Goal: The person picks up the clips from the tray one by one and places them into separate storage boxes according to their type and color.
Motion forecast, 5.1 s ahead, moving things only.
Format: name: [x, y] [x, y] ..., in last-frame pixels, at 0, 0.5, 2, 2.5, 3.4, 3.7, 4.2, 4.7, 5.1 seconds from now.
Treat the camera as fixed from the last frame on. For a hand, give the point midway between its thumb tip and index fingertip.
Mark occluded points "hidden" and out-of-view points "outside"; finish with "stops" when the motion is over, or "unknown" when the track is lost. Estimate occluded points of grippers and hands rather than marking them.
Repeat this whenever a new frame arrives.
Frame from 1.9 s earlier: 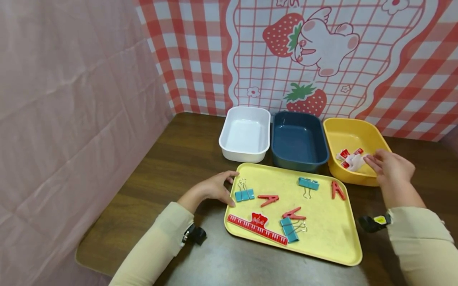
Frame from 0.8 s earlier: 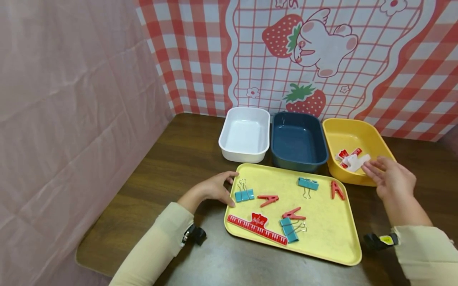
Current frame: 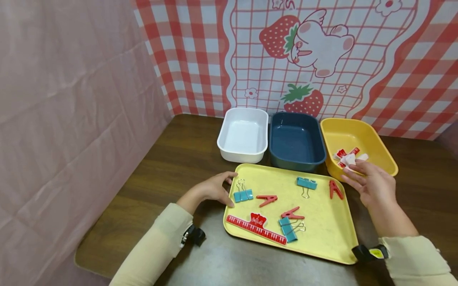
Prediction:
red piano-key music clip: [257, 228] [257, 228] [257, 228] [257, 228] [257, 228] [258, 228] [258, 224] [259, 215] [262, 205]
right hand: [360, 157] [342, 162] [299, 170] [281, 175] [260, 211] [262, 217] [263, 211] [265, 201] [271, 193]

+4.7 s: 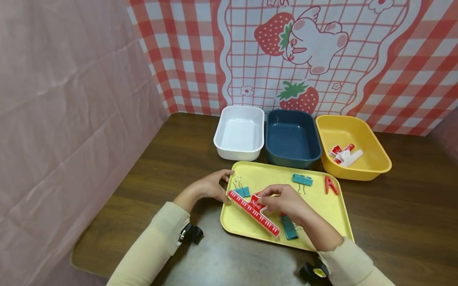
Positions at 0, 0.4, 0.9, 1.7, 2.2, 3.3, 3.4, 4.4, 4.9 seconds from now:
red piano-key music clip: [255, 212] [258, 203] [266, 195] [277, 187] [288, 184] [313, 178] [316, 177] [336, 167] [344, 163]
right hand: [261, 198] [267, 190] [276, 185] [288, 179] [299, 177] [326, 173] [330, 172] [350, 165] [359, 160]

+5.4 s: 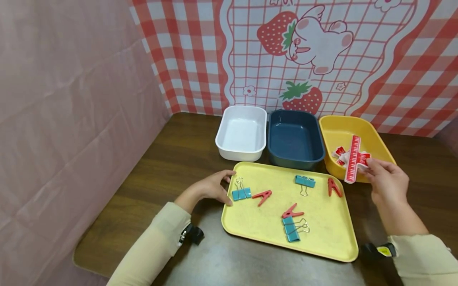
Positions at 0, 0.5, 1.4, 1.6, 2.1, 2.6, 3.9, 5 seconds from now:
red piano-key music clip: [355, 160] [356, 153] [345, 148] [351, 148] stops
right hand: [369, 157] [370, 149] [370, 143] [376, 145] [378, 144] [373, 145] [347, 160] [312, 175]

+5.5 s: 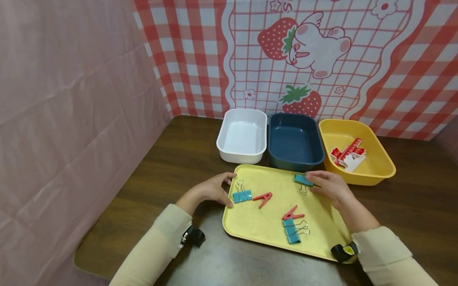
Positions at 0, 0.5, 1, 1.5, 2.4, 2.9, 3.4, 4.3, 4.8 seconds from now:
teal binder clip: [304, 181] [303, 179] [300, 178] [295, 175] [282, 167] [276, 162] [269, 157] [259, 148] [255, 144]
right hand: [308, 175] [307, 174] [305, 172] [302, 169] [290, 162] [284, 157] [278, 151] [267, 141] [261, 137]

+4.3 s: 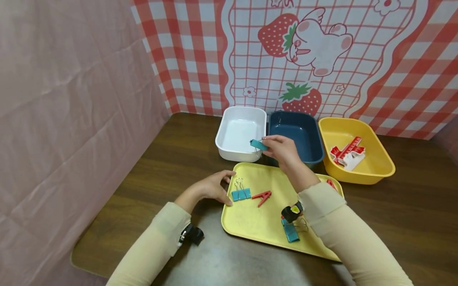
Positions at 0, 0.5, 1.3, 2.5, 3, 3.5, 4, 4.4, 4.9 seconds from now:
teal binder clip: [259, 146] [255, 143] [239, 139] stops
right hand: [266, 140] [261, 135] [264, 132] [269, 144] [270, 151] [275, 159] [281, 166] [286, 172] [291, 181]

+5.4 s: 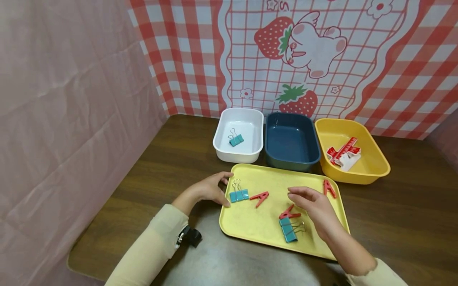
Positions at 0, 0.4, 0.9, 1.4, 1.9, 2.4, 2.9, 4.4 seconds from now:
teal binder clip: [288, 230] [288, 230] [288, 230] [289, 230] [289, 225] [287, 214] [282, 203] [270, 175]
right hand: [292, 190] [297, 199] [297, 215] [297, 221] [299, 218] [298, 207] [295, 197] [281, 169]

